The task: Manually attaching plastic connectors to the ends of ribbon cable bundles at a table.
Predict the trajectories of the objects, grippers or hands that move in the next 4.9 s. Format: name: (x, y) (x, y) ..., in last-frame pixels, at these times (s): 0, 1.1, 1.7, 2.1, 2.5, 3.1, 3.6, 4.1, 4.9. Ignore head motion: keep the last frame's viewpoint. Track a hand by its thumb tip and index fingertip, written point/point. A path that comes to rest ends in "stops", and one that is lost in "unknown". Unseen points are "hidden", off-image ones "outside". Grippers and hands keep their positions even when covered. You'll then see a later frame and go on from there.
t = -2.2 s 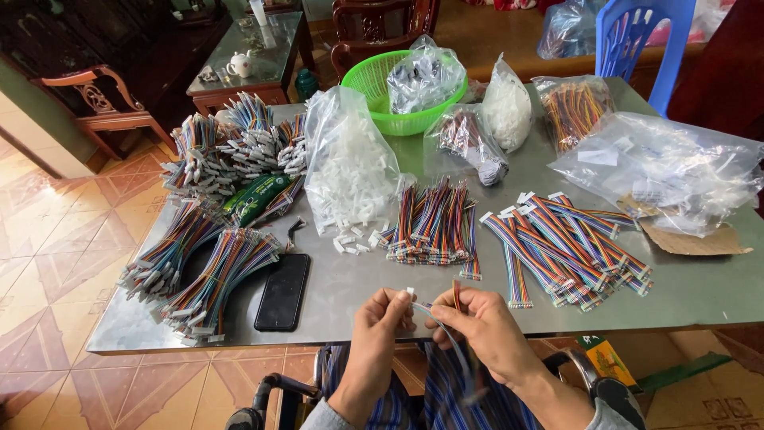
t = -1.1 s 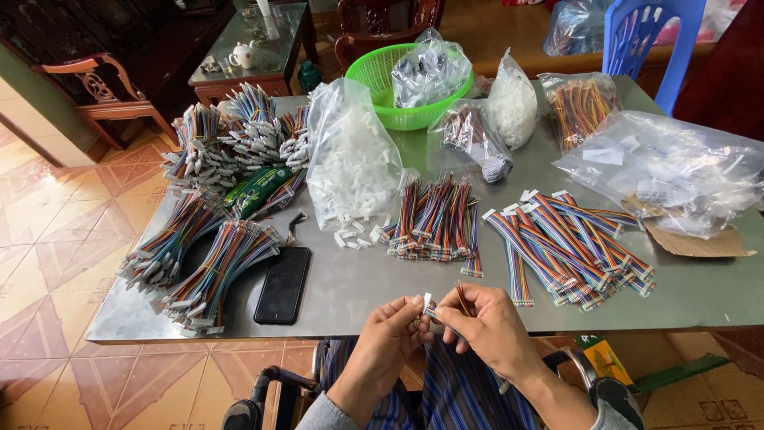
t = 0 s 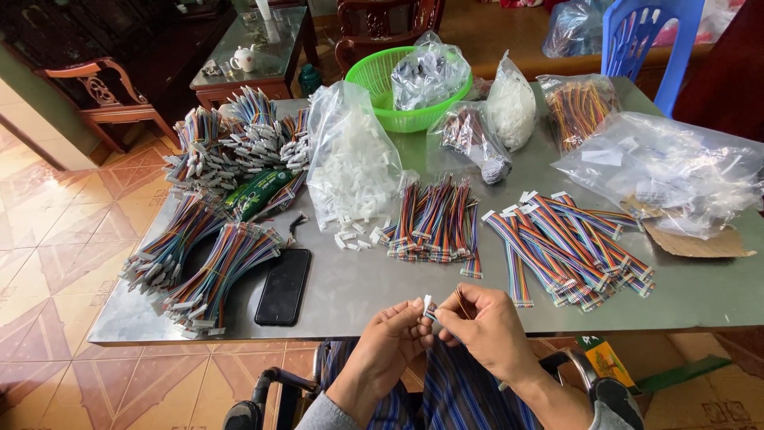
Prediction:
right hand: (437, 311)/(441, 323) (436, 313)/(446, 321) (438, 315)/(448, 319) (437, 312)/(444, 319) (436, 312)/(444, 322) (440, 314)/(460, 326) (437, 307)/(441, 317) (435, 308)/(439, 320) (451, 312)/(454, 325)

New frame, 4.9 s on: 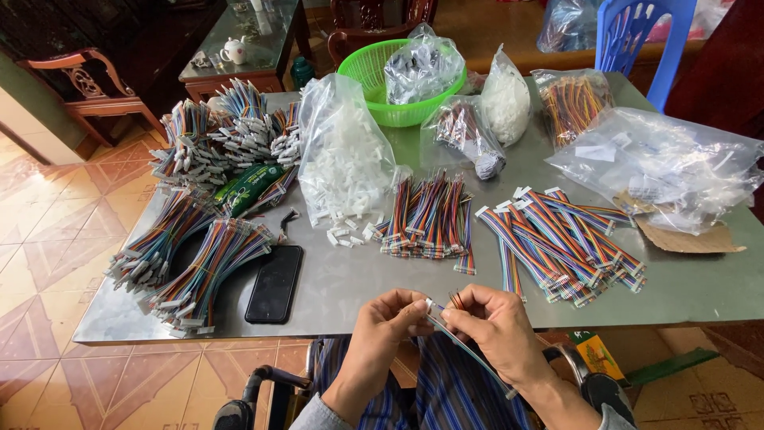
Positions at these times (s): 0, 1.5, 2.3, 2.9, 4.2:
rainbow ribbon cable: (470, 349) (477, 363) (477, 361) (473, 360) (463, 337)
right hand: (444, 310)/(447, 322) (446, 311)/(451, 323) (449, 310)/(442, 311) (446, 308)/(439, 311) (438, 307)/(433, 310)

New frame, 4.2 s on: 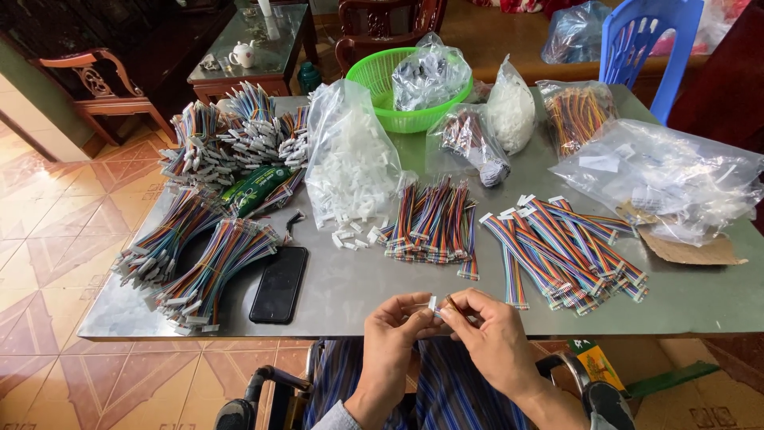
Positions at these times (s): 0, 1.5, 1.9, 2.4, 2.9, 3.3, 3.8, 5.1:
left hand: (431, 309)/(431, 297) (423, 303)/(426, 296) (421, 299)/(426, 295) (421, 296)/(431, 315) (422, 299)/(423, 318) (419, 297)/(423, 316) (419, 298)/(418, 317) (430, 304)/(428, 284)
right hand: (442, 311)/(436, 314) (434, 308)/(435, 316) (436, 307)/(436, 320) (432, 308)/(434, 321) (431, 313)/(435, 326) (429, 307)/(431, 321) (430, 314)/(421, 315) (439, 306)/(437, 317)

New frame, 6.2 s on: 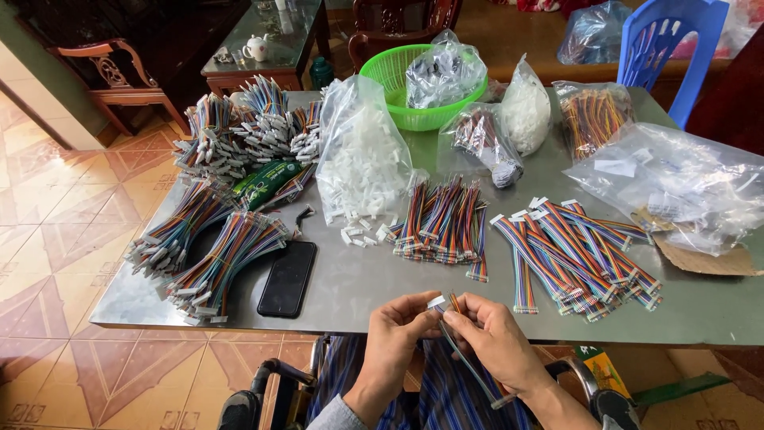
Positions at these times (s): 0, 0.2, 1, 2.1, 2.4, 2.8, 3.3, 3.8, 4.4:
rainbow ribbon cable: (469, 356) (472, 354) (456, 341) (445, 295) (452, 330) (449, 353) (457, 367) (477, 366) (486, 364)
small white plastic connector: (436, 302) (437, 303) (441, 283) (441, 240) (450, 270) (422, 292) hidden hidden hidden
left hand: (440, 311)/(442, 295) (441, 311)/(444, 298) (442, 300)/(434, 284) (452, 344)/(454, 351) (460, 380)/(465, 383) (440, 310)/(427, 285) (449, 311)/(437, 316) (443, 300)/(434, 314) (432, 311)/(430, 312)
right hand: (446, 311)/(440, 322) (442, 316)/(447, 330) (440, 301)/(429, 296) (444, 312)/(447, 319) (458, 295)/(456, 296) (440, 316)/(445, 326) (438, 326)/(437, 334) (441, 317)/(436, 322) (457, 306)/(458, 319)

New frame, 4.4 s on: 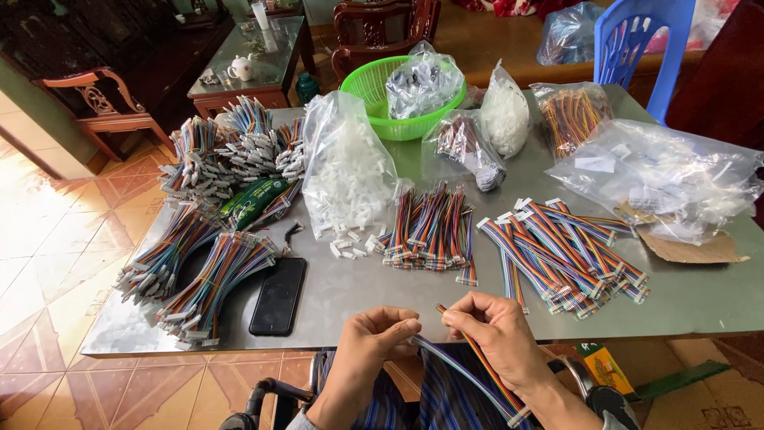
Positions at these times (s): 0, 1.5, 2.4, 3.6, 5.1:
rainbow ribbon cable: (475, 370) (473, 375) (473, 370) (469, 364) (517, 258)
small white plastic connector: hidden (426, 314) (427, 314) (427, 310) (488, 219)
left hand: (419, 321)/(419, 322) (423, 316)/(425, 309) (428, 320)/(427, 306) (427, 311)/(431, 315) (447, 291)/(456, 269)
right hand: (444, 314)/(445, 327) (440, 322)/(441, 333) (436, 318)/(437, 334) (432, 318)/(430, 328) (508, 238)/(529, 221)

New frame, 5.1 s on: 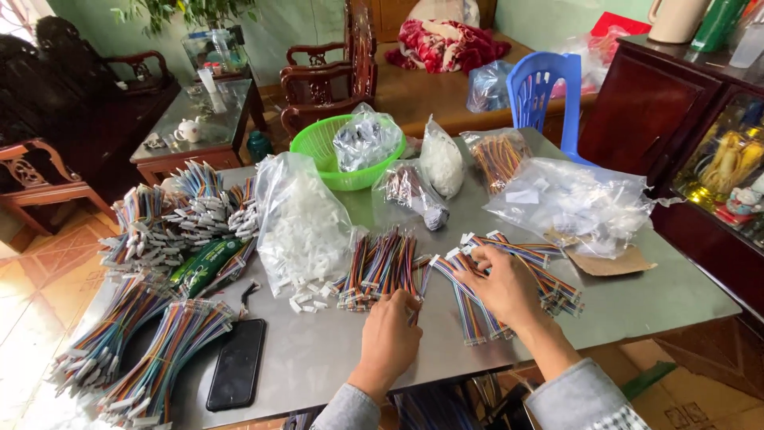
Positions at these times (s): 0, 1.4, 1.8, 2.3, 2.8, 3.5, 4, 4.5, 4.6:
rainbow ribbon cable: (420, 290) (423, 328) (399, 314) (408, 321) (411, 329) (424, 370) (407, 402) (420, 407) (418, 400)
left hand: (408, 333)/(414, 310) (413, 370)/(391, 353) (403, 362)/(380, 343) (404, 366)/(380, 346) (407, 381)/(388, 347) (417, 417)/(400, 383) (401, 353)/(395, 360) (395, 358)/(388, 367) (389, 352)/(384, 362)
right hand: (456, 275)/(472, 257) (421, 323)/(421, 329) (403, 360)/(405, 365) (398, 364)/(396, 362) (398, 359)/(400, 365) (415, 334)/(417, 332) (388, 367)/(390, 374) (390, 376)/(403, 386) (388, 369)/(382, 372)

